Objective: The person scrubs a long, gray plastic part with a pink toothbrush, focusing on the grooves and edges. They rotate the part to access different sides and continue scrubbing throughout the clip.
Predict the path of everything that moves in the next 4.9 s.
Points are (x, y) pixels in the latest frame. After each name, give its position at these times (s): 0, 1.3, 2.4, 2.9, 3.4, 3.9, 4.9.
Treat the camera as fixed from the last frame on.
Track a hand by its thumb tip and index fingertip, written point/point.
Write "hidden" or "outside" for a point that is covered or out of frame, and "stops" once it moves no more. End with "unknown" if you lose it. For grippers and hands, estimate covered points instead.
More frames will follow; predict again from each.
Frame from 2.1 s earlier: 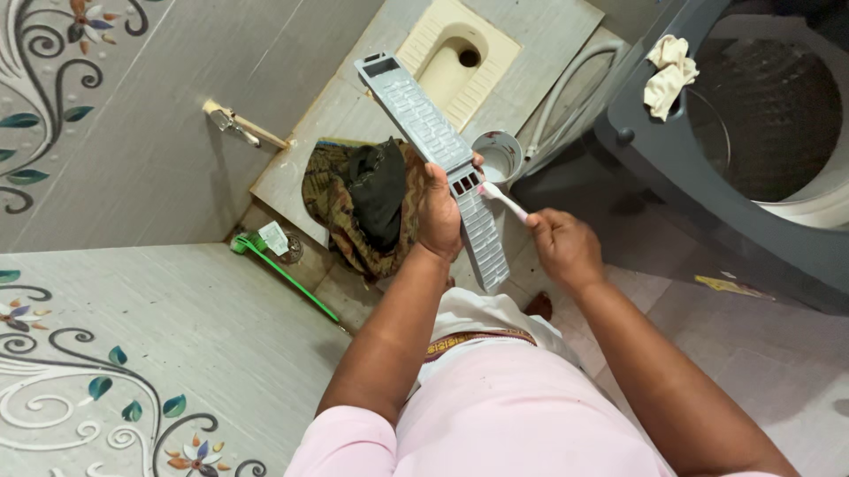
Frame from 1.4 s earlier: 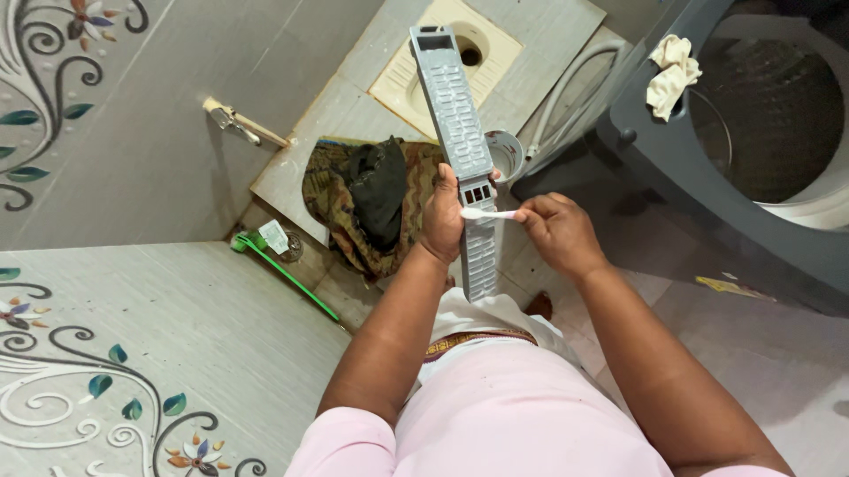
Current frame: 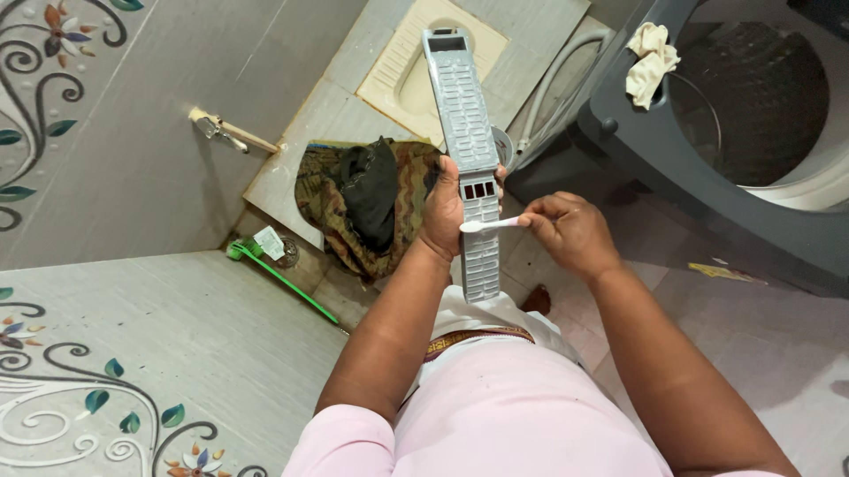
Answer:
long gray plastic lint filter: (475, 172) (457, 167) (448, 127) (447, 125) (447, 124) (424, 120) (420, 118)
pink and white toothbrush: (497, 224) (511, 231) (497, 208) (536, 186) (513, 201) (502, 191) (488, 199)
left hand: (438, 157)/(492, 158) (419, 153)/(468, 143) (399, 115)/(463, 107) (396, 114)/(458, 103) (397, 111)/(466, 107) (371, 109)/(440, 100) (370, 106)/(431, 96)
right hand: (530, 217)/(539, 213) (535, 225)/(548, 220) (528, 200)/(547, 190) (555, 186)/(571, 182) (540, 194)/(556, 188) (530, 185)/(545, 179) (522, 191)/(539, 184)

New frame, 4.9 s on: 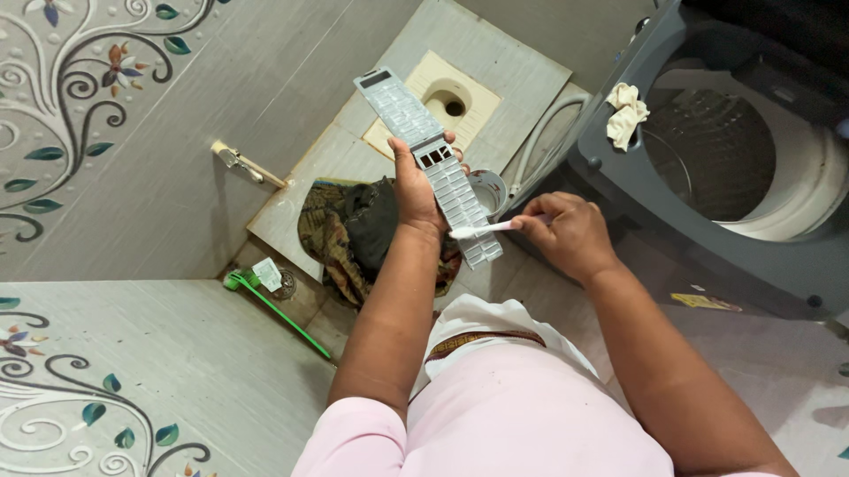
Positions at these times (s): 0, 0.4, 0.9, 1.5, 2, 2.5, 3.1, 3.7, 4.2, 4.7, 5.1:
long gray plastic lint filter: (431, 152) (426, 150) (422, 148) (412, 151) (412, 152) (413, 154) (411, 153) (420, 158) (438, 168) (432, 165) (456, 169)
pink and white toothbrush: (490, 229) (496, 225) (511, 225) (498, 229) (505, 233) (486, 248) (497, 241) (501, 239) (504, 238) (492, 246) (489, 195)
left hand: (386, 138)/(442, 133) (380, 138)/(435, 132) (377, 134)/(435, 130) (364, 142)/(416, 134) (365, 141)/(418, 133) (366, 146)/(415, 136) (365, 140)/(420, 135) (377, 146)/(431, 143) (398, 151)/(454, 155) (391, 150)/(446, 153) (418, 150)/(471, 158)
right hand: (522, 223)/(537, 218) (525, 223)/(539, 218) (531, 222)/(546, 217) (520, 225)/(534, 219) (525, 227)/(539, 221) (523, 236)/(536, 229) (516, 235)/(532, 229) (519, 232)/(534, 227) (525, 231)/(538, 226) (514, 244)/(527, 241) (513, 194)/(530, 197)

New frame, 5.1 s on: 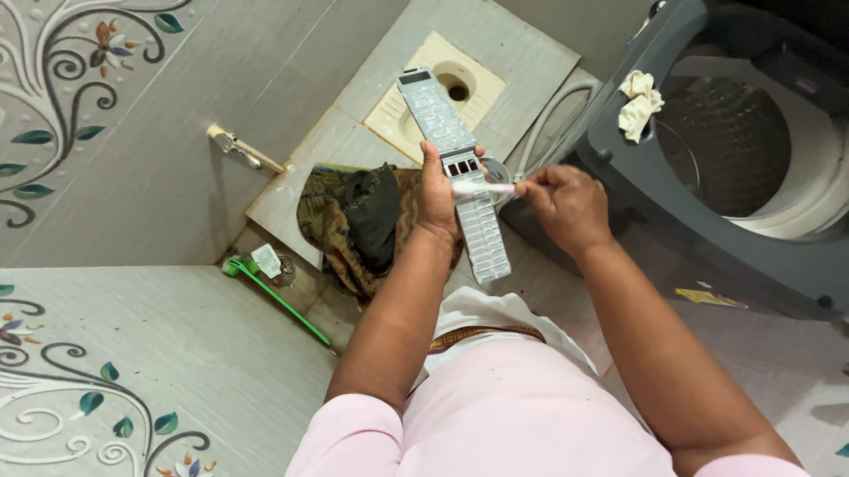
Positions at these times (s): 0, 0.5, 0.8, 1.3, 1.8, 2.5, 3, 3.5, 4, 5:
long gray plastic lint filter: (459, 162) (411, 151) (412, 146) (445, 165) (452, 168) (461, 168) (461, 169) (468, 169) (471, 172) (478, 177)
pink and white toothbrush: (492, 188) (509, 240) (490, 217) (492, 225) (507, 227) (502, 226) (514, 223) (511, 224) (510, 216) (502, 215)
left hand: (419, 141)/(475, 150) (368, 149)/(421, 134) (366, 146)/(411, 126) (403, 146)/(460, 144) (412, 149)/(469, 150) (419, 148)/(473, 147) (421, 150)/(473, 152) (430, 150)/(486, 158) (431, 150)/(484, 153) (443, 157)/(491, 161)
right hand: (517, 188)/(535, 191) (538, 270)/(525, 241) (531, 252)/(509, 221) (530, 220)/(527, 216) (532, 219)/(543, 218) (532, 219)/(544, 216) (532, 219)/(544, 217) (534, 218)/(546, 215) (539, 211)/(551, 211) (532, 211)/(545, 209)

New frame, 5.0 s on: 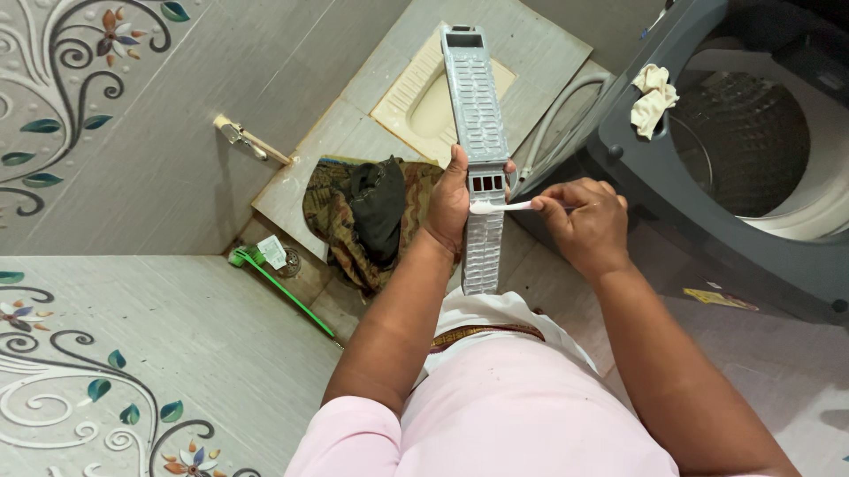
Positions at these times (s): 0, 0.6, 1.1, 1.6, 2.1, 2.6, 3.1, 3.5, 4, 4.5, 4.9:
long gray plastic lint filter: (486, 167) (487, 169) (493, 171) (489, 176) (494, 179) stops
pink and white toothbrush: (509, 207) (529, 200) (514, 203) (517, 193) (513, 197) (537, 189) (531, 193) (534, 192) (514, 192) (523, 201) (522, 202)
left hand: (450, 146)/(499, 151) (456, 148)/(496, 146) (464, 152)/(503, 150) (458, 158)/(499, 159) (465, 160)/(506, 164) (467, 163)/(507, 174) (465, 166)/(508, 172) (464, 165)/(509, 171) (468, 169)/(512, 184) (468, 172)/(509, 176) (469, 166)/(510, 168)
right hand: (540, 203)/(553, 201) (550, 197)/(564, 195) (542, 199)/(555, 198) (539, 189)/(554, 190) (541, 192)/(557, 193) (552, 187)/(566, 186) (552, 188)/(570, 187) (556, 187)/(572, 189) (541, 192)/(556, 194) (548, 200)/(562, 202) (547, 201)/(560, 202)

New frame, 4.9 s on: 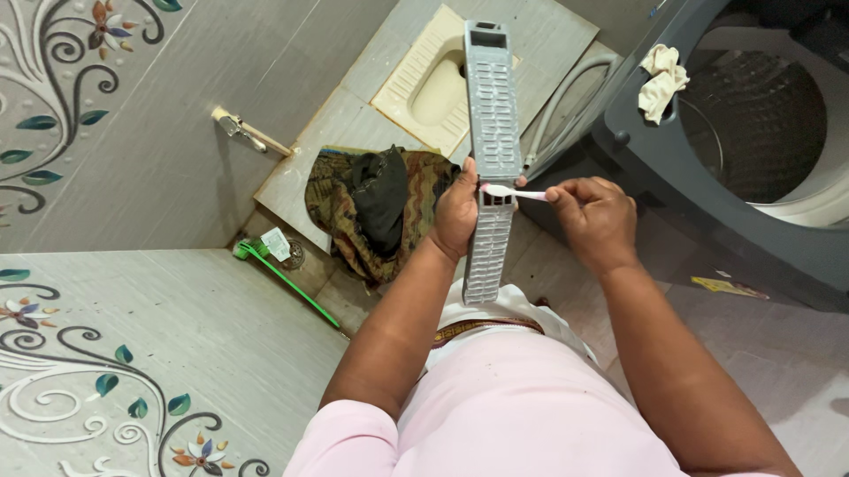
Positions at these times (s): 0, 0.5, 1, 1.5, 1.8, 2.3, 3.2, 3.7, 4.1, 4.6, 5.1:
long gray plastic lint filter: (496, 176) (490, 176) (491, 179) (498, 179) (495, 177) (492, 175) (473, 172) (460, 169) (472, 172) (491, 170) (458, 162)
pink and white toothbrush: (523, 193) (533, 199) (528, 204) (521, 210) (518, 207) (535, 193) (516, 230) (524, 207) (532, 201) (513, 198) (512, 227)
left hand: (467, 158)/(509, 159) (459, 160)/(503, 156) (459, 161)/(500, 158) (470, 162)/(512, 163) (465, 161)/(507, 162) (459, 158)/(501, 153) (435, 155)/(483, 148) (423, 151)/(481, 155) (436, 154)/(483, 146) (458, 157)/(501, 150) (422, 149)/(466, 146)
right hand: (548, 192)/(562, 193) (554, 201)/(565, 207) (551, 204)/(567, 207) (539, 207)/(552, 210) (539, 205)/(555, 207) (553, 193)/(565, 199) (539, 223)/(552, 227) (542, 207)/(556, 210) (549, 197)/(567, 199) (535, 195)/(551, 196) (535, 223)/(543, 225)

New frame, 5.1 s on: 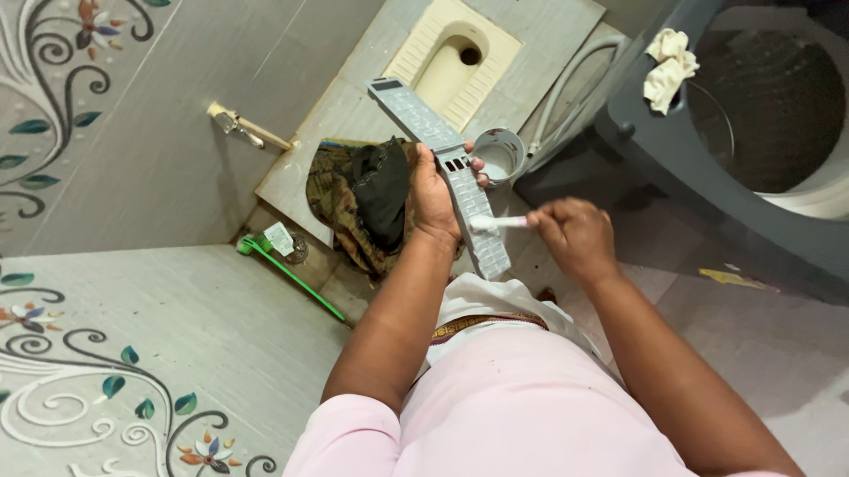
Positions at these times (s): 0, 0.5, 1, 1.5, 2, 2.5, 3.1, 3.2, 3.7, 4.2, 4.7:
pink and white toothbrush: (508, 223) (514, 254) (508, 211) (516, 195) (529, 252) (524, 243) (523, 244) (503, 251) (508, 256) (510, 218) (519, 250)
left hand: (415, 147)/(460, 143) (411, 149)/(435, 146) (432, 149)/(442, 146) (449, 152)/(460, 154) (403, 149)/(451, 139) (403, 145)/(450, 131) (403, 138)/(447, 123) (405, 138)/(448, 123) (401, 141)/(446, 123) (415, 147)/(466, 130) (414, 146)/(465, 128)
right hand: (531, 218)/(540, 220) (531, 251)/(546, 252) (533, 209)/(547, 209) (543, 195)/(559, 195) (548, 247)/(561, 246) (544, 234)/(553, 234) (543, 238)/(552, 238) (528, 243)/(541, 240) (533, 250)/(546, 248) (533, 215)/(546, 213) (538, 243)/(540, 249)

